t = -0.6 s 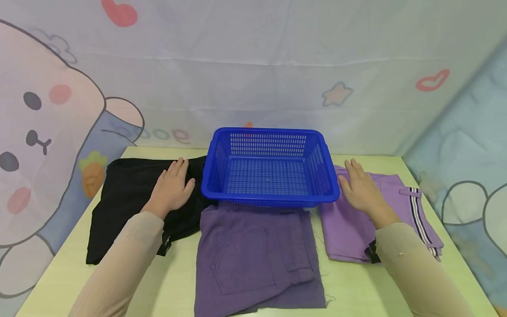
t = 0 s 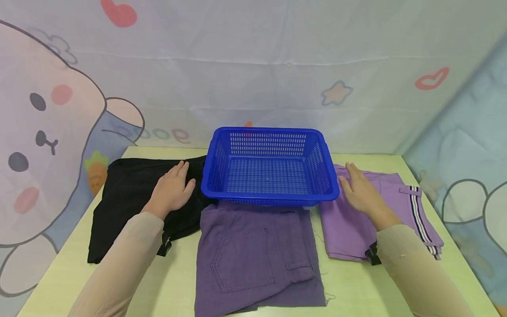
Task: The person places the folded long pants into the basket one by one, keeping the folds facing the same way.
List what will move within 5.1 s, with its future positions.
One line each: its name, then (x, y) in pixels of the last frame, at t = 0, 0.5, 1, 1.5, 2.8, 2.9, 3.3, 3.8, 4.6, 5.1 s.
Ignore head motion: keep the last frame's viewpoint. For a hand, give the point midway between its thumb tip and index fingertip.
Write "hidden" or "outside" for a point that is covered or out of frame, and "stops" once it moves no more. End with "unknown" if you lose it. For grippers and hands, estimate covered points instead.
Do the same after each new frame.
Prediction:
left hand: (193, 170) (193, 172) (193, 174) (193, 175) (194, 180) (194, 180) (196, 181) (197, 182) stops
right hand: (337, 168) (339, 170) (339, 172) (338, 174) (336, 183) (336, 183) (334, 186) (332, 190) (328, 193) (327, 197)

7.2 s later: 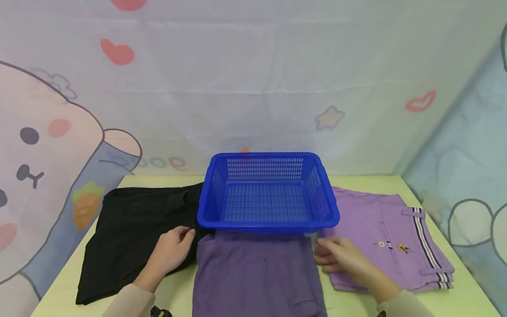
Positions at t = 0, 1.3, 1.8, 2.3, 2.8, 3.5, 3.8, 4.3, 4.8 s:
left hand: (195, 225) (200, 247) (210, 251) (218, 262) stops
right hand: (313, 236) (305, 242) (304, 244) (299, 246) (291, 252) (284, 255) stops

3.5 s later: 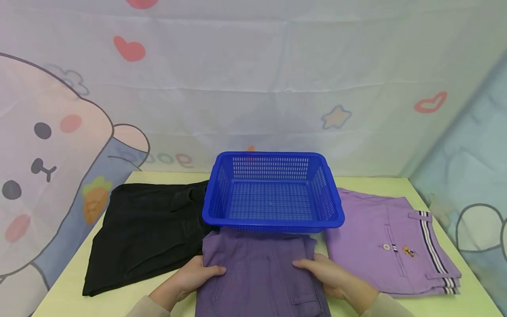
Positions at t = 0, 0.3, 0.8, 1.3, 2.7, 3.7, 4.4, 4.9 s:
folded dark purple pants: (261, 285) (261, 285) (262, 284) (262, 285) (267, 284) (269, 282) stops
right hand: (288, 255) (288, 255) (289, 255) (290, 257) (297, 254) (299, 254) stops

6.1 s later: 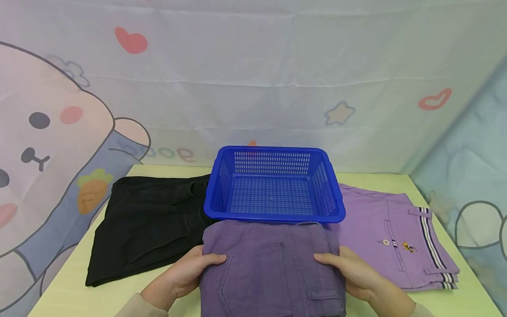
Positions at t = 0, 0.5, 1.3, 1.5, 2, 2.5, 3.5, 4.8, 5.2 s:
folded dark purple pants: (272, 273) (272, 271) (273, 271) (273, 271) (274, 270) (275, 269) (275, 265) (276, 260) (276, 260)
right hand: (305, 247) (306, 246) (307, 244) (308, 244) (309, 243) (312, 242) (314, 239) (314, 234) (315, 234)

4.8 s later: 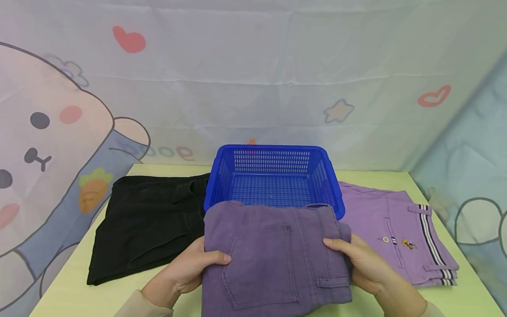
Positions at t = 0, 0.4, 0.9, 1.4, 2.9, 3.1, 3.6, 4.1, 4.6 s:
folded dark purple pants: (276, 258) (276, 257) (276, 255) (276, 254) (277, 250) (277, 250) (277, 247) stops
right hand: (314, 232) (314, 231) (314, 230) (315, 229) (314, 226) (314, 226) (314, 224) stops

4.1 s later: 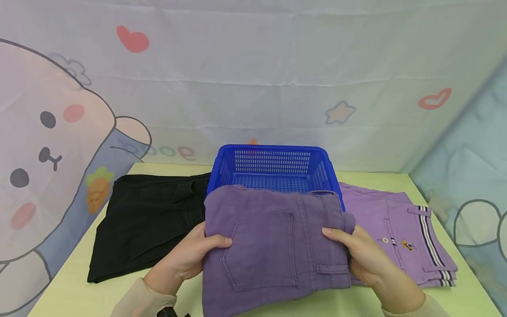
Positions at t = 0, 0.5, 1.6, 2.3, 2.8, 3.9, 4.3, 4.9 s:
folded dark purple pants: (276, 245) (276, 244) (276, 241) (277, 240) (278, 239) (279, 236) stops
left hand: (235, 228) (235, 227) (236, 223) (237, 222) (239, 220) (239, 219) stops

